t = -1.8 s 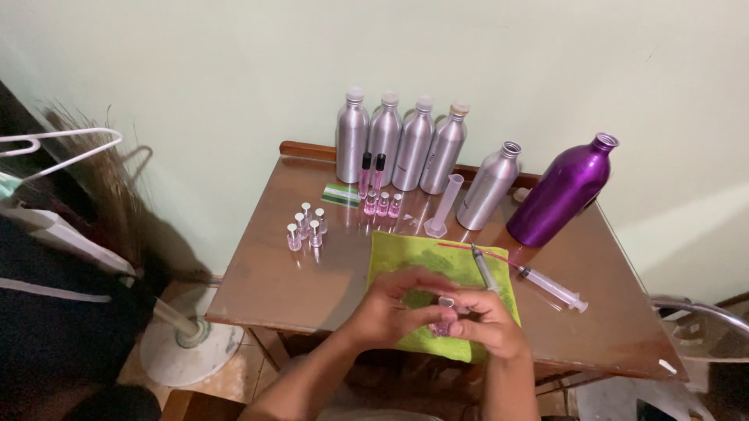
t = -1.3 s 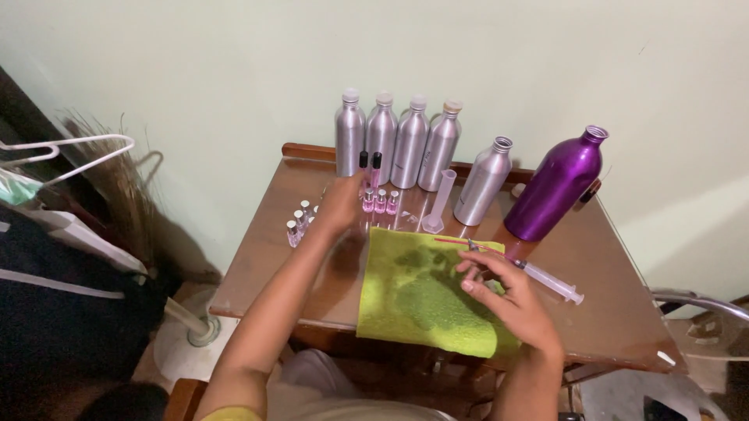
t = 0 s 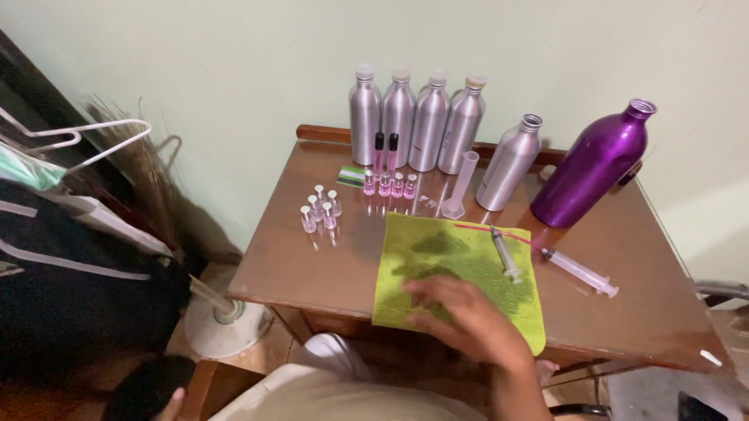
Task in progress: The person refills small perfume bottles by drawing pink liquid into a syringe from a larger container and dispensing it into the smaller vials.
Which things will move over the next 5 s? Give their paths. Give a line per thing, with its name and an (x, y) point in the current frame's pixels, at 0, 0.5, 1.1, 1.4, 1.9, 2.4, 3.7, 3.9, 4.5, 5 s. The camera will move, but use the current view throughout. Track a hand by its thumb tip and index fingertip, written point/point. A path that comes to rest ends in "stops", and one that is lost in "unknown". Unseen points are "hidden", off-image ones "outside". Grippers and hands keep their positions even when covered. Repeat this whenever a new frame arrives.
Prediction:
empty clear glass vial: (309, 222) (309, 222) (309, 222) (309, 222) (309, 222) (309, 222) (440, 254) (455, 256) (456, 260) (460, 259)
silver vial cap: (305, 210) (305, 210) (305, 210) (305, 210) (305, 210) (305, 210) (440, 243) (448, 245) (434, 242) (422, 256)
left hand: (189, 383)/(175, 384) (245, 414)/(234, 418) (231, 414)/(218, 420) outside (225, 416)/outside (243, 297)/(232, 278) (458, 261)/(442, 241) (466, 268)/(453, 253) (442, 253)/(436, 251) (431, 264)/(417, 242)
right hand: (411, 325)/(399, 295) (308, 406)/(293, 373) (298, 398)/(294, 383) (301, 405)/(290, 405) outside outside (459, 293)/(456, 259) (459, 281)/(456, 260) (451, 272)/(454, 258) (452, 270)/(456, 252)

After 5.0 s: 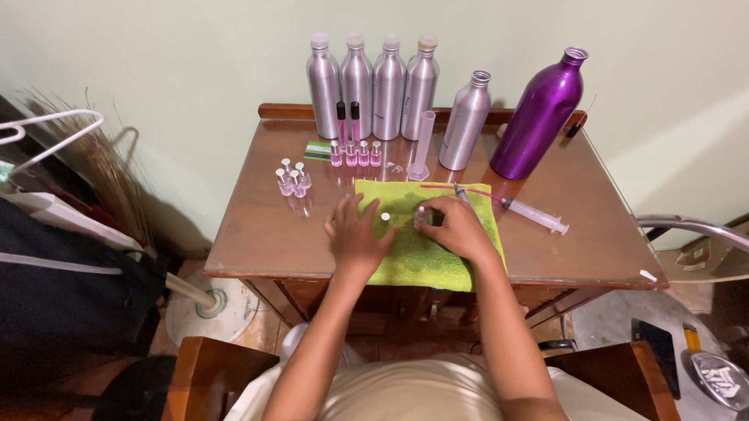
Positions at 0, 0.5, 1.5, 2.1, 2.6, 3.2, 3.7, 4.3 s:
tiny clear vial plug: hidden (414, 215) (367, 212) stops
large syringe with pink tube: (535, 215) (535, 215) (535, 215) (547, 201) (729, 142) outside outside outside
left hand: (396, 227)/(380, 206) (415, 220)/(414, 215) (370, 219)/(366, 202) (374, 216)/(366, 205) (377, 214)/(370, 207) (381, 213)/(375, 207) stops
right hand: (414, 228)/(417, 211) (412, 227)/(412, 216) (457, 213)/(465, 188) (546, 208)/(560, 187) (722, 138)/outside outside outside outside

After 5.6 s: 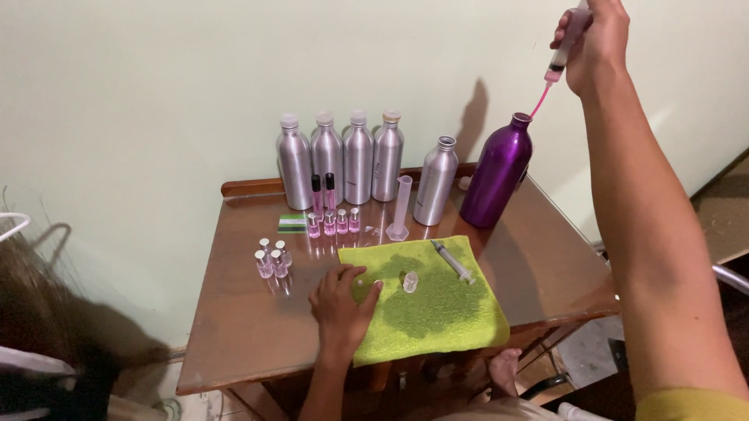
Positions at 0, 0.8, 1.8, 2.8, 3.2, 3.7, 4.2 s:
large syringe with pink tube: (568, 42) (559, 37) (554, 33) (561, 40) (563, 40) (570, 42) (568, 44)
right hand: outside outside outside (549, 2)/(576, 7) (551, 0)/(580, 7) outside outside/(585, 6)

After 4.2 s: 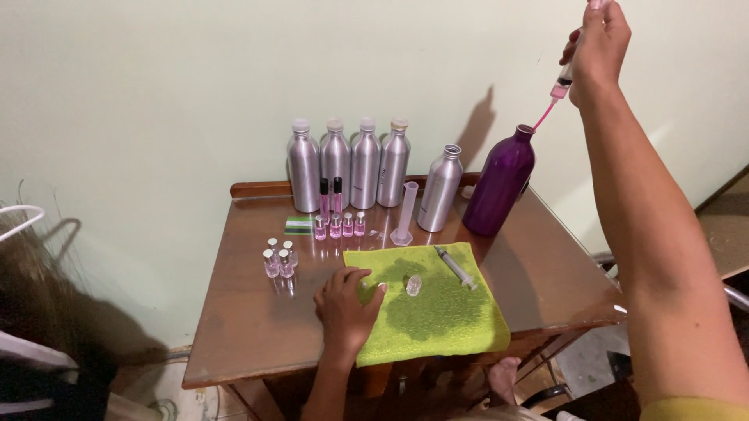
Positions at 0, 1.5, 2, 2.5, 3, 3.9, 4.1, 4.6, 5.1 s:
large syringe with pink tube: (573, 62) (599, 38) (648, 22) (704, 159) (650, 214) (746, 289) outside outside outside
clear plastic graduated cylinder: (406, 214) (406, 214) (406, 214) (406, 214) (418, 196) (483, 340) (540, 375) (543, 384) (548, 389)
left hand: (381, 288)/(368, 276) (383, 287)/(371, 277) (381, 281)/(365, 269) (404, 245)/(385, 229) (434, 197)/(421, 187) (514, 357)/(495, 321) (564, 405)/(546, 359) (569, 413)/(554, 372) (576, 419)/(559, 377)
right hand: (599, 2)/(590, 26) (603, 5)/outside outside outside (695, 214)/(694, 218) outside outside outside outside

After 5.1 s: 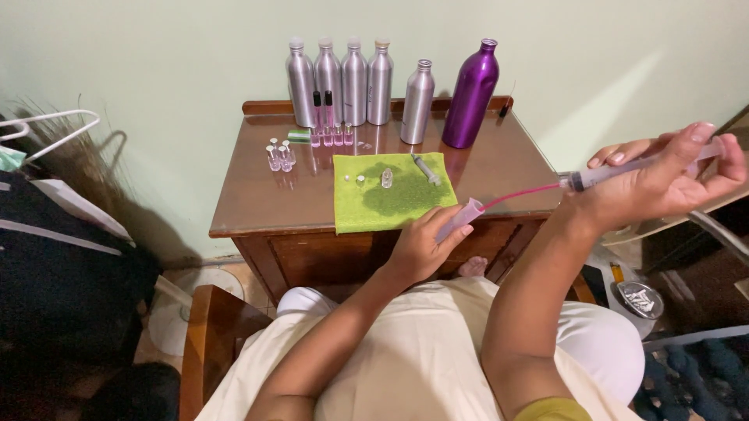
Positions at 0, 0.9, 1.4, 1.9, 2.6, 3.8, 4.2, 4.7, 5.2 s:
large syringe with pink tube: (630, 167) (536, 134) (551, 137) (578, 155) (571, 141) (511, 134) (496, 88) (507, 132) (512, 151)
clear plastic graduated cylinder: (458, 221) (417, 193) (427, 198) (423, 198) (417, 196) (400, 196) stops
left hand: (467, 231)/(463, 208) (418, 207)/(418, 179) (418, 211)/(426, 183) (418, 211)/(423, 180) (416, 207)/(416, 188) (405, 209)/(401, 201) (405, 209)/(401, 197) stops
right hand: (703, 135)/(714, 144) (588, 105)/(571, 88) (643, 131)/(589, 91) (661, 144)/(616, 133) (624, 119)/(605, 97) (556, 120)/(531, 108) (523, 47)/(513, 45) (566, 108)/(519, 79) (567, 134)/(529, 135)

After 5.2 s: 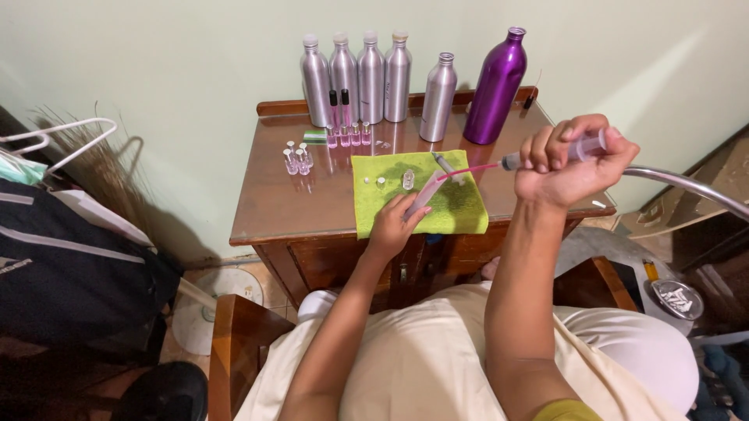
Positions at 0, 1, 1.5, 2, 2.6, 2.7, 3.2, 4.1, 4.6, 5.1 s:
large syringe with pink tube: (554, 153) (558, 153) (554, 137) (569, 156) (545, 131) (549, 136) (552, 153) (565, 145) (563, 153) (537, 118)
right hand: (619, 133)/(575, 135) (628, 134)/(571, 123) (606, 110)/(590, 71) (679, 165)/(580, 122) (594, 104)/(572, 85) (595, 105)/(571, 90) (656, 158)/(563, 109) (645, 126)/(597, 88) (631, 135)/(588, 136) (575, 86)/(558, 77)

